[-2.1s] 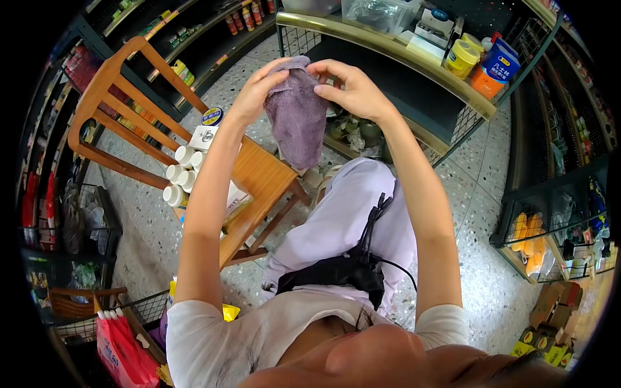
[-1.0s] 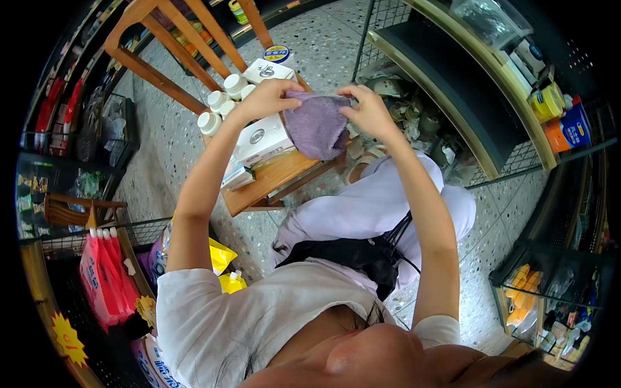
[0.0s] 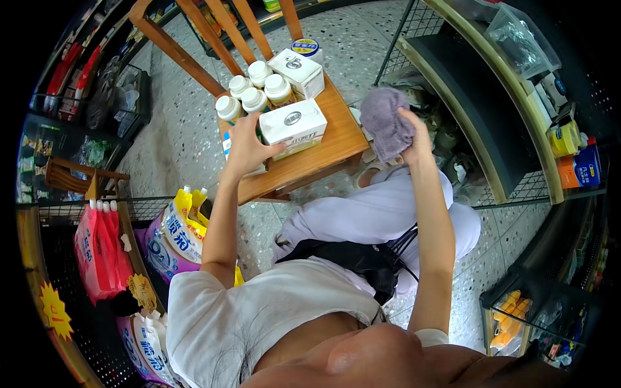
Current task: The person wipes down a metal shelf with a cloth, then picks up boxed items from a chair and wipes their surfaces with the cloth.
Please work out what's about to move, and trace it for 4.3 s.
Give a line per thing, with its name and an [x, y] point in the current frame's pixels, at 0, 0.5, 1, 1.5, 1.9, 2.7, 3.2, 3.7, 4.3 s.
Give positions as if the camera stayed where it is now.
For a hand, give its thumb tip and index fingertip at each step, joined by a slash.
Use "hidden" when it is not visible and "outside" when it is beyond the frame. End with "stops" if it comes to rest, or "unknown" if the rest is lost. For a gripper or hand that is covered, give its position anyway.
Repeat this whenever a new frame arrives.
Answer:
purple cloth: [386, 121] [368, 104] [319, 111] [343, 94] [316, 111] [371, 79] [325, 108] [316, 102] [355, 82]
white and green baking soda box: [293, 127] [327, 109] [336, 114] [336, 120] [338, 115] [335, 119] [340, 116] [345, 111] [334, 119]
left hand: [281, 148]/[264, 119] [328, 124]/[305, 104] [327, 127]/[304, 107] stops
right hand: [399, 108]/[387, 105] [365, 107]/[371, 89] [327, 125]/[317, 110] [348, 109]/[341, 93] [321, 128]/[314, 112] [376, 92]/[371, 76] [328, 125]/[314, 114] [307, 114]/[300, 103] [343, 87]/[338, 78]

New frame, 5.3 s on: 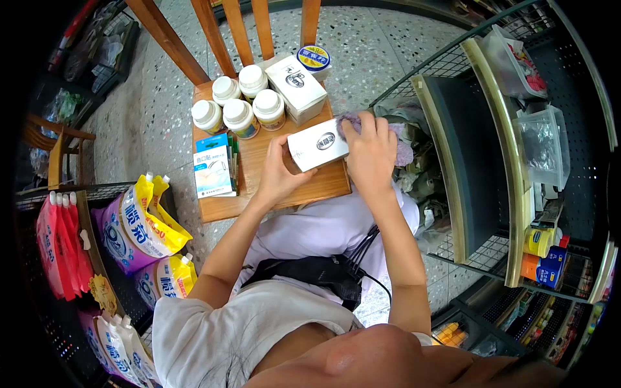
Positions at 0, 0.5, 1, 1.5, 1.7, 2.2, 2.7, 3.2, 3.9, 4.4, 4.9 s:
purple cloth: [371, 132] [337, 135] [373, 127] [383, 138] [382, 152] [313, 137] [323, 155] [301, 141] [316, 163] [326, 142] [338, 133]
right hand: [357, 142]/[349, 124] [316, 157]/[305, 139] [354, 130]/[350, 115] [370, 149]/[364, 131] [376, 164]/[371, 146] [306, 151]/[296, 134] [319, 174]/[306, 163] [304, 156]/[292, 141] [326, 180]/[310, 169] [328, 162]/[318, 144] [330, 148]/[322, 129]

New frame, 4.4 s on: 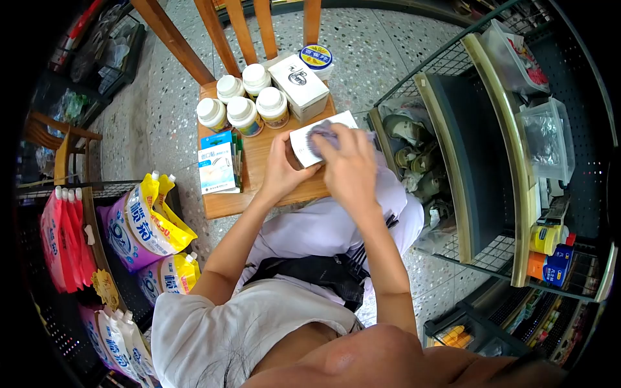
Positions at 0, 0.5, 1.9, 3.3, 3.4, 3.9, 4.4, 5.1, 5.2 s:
purple cloth: [328, 137] [340, 128] [320, 135] [325, 170] [328, 175] [321, 155] [350, 131] [346, 144] [342, 151]
white and green baking soda box: [321, 138] [317, 140] [310, 137] [316, 138] [316, 140] [315, 137] [309, 141] stops
left hand: [319, 165]/[298, 133] [317, 166]/[295, 133] [285, 137]/[290, 133] stops
right hand: [330, 156]/[319, 139] [332, 144]/[324, 124] [310, 149]/[308, 124] [314, 185]/[299, 168] [316, 191]/[300, 174] [313, 167]/[308, 148] [338, 137]/[337, 118] [341, 157]/[333, 134] [338, 164]/[330, 142]

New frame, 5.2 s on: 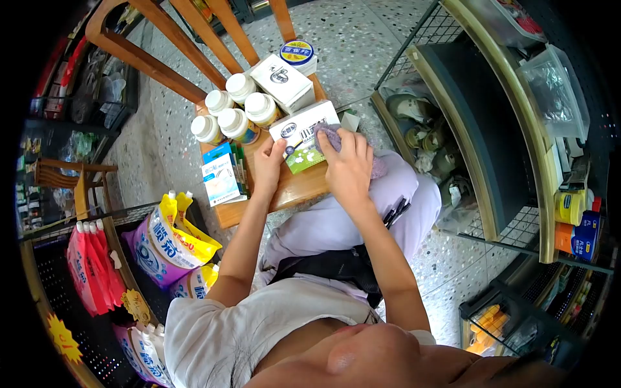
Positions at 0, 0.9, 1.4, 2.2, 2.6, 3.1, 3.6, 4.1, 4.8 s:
purple cloth: [336, 142] [354, 165] [358, 137] [363, 157] [319, 148] [344, 139] [351, 134] [344, 137] [341, 148]
left hand: [283, 139]/[288, 135] [279, 138]/[284, 133] [284, 137]/[288, 137] [283, 136]/[288, 133] [282, 143]/[269, 138] [337, 180]/[283, 141] [340, 172]/[293, 143] stops
right hand: [334, 156]/[322, 135] [338, 173]/[332, 157] [343, 146]/[339, 130] [352, 168]/[341, 150] [323, 163]/[313, 141] [348, 151]/[342, 129] [354, 151]/[344, 127] [346, 156]/[333, 136] [344, 171]/[329, 152]

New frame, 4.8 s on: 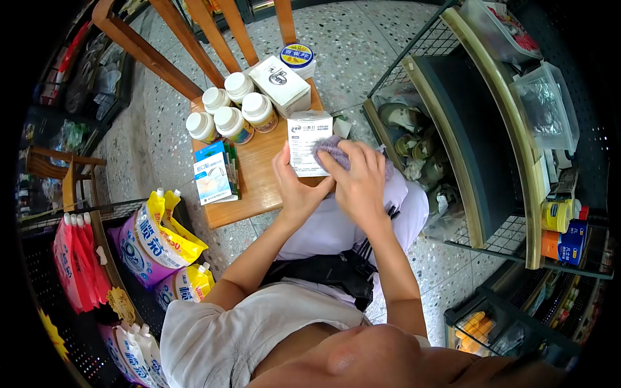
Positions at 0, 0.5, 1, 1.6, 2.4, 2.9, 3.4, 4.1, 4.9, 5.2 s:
purple cloth: [337, 152] [334, 124] [327, 128] [326, 163] [322, 119] [323, 141] [332, 156] [363, 140] [327, 144] [330, 165]
white and green baking soda box: [310, 144] [307, 144] [306, 145] [310, 140] [303, 142] [308, 133] [310, 136] [305, 151] [281, 153] [297, 152]
left hand: [332, 173]/[287, 144] [334, 173]/[284, 143] [333, 172]/[285, 144] [323, 168]/[286, 139] [332, 170]/[289, 137] [325, 164]/[288, 137] [319, 162]/[288, 136] [319, 188]/[283, 153] [283, 190]/[254, 170] [281, 171]/[259, 148]
right hand: [338, 174]/[325, 155] [330, 141]/[313, 119] [324, 151]/[308, 130] [326, 183]/[308, 168] [310, 135]/[295, 116] [306, 166]/[296, 147] [316, 182]/[306, 169] [370, 157]/[355, 136] [334, 153]/[318, 140] [338, 178]/[319, 162]

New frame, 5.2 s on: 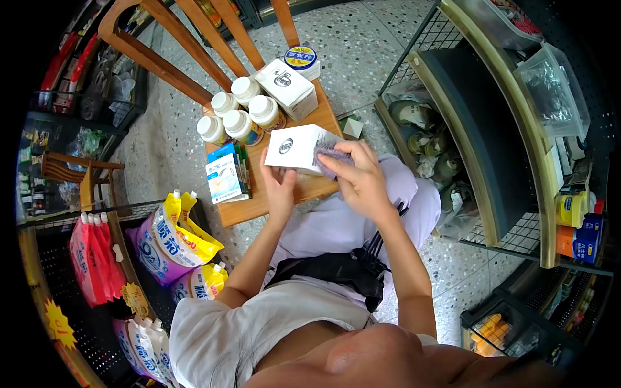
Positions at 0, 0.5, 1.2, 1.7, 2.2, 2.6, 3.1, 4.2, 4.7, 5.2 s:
purple cloth: [333, 161] [311, 168] [313, 140] [333, 147] [345, 168] [335, 178] [310, 159] [329, 146] [304, 175] [298, 153]
left hand: [287, 169]/[267, 148] [269, 131]/[286, 126] [269, 130]/[285, 125] [269, 130]/[284, 126] [267, 130]/[283, 126] [267, 129]/[283, 124] [269, 131]/[286, 127] [261, 157]/[272, 143] [257, 152]/[285, 144] [260, 146]/[290, 139]
right hand: [342, 175]/[321, 158] [312, 185]/[298, 169] [311, 157]/[300, 134] [333, 166]/[318, 145] [348, 183]/[329, 171] [326, 196]/[311, 184] [301, 177]/[284, 164] [332, 159]/[318, 139] [304, 191]/[288, 174] [299, 167]/[283, 145]

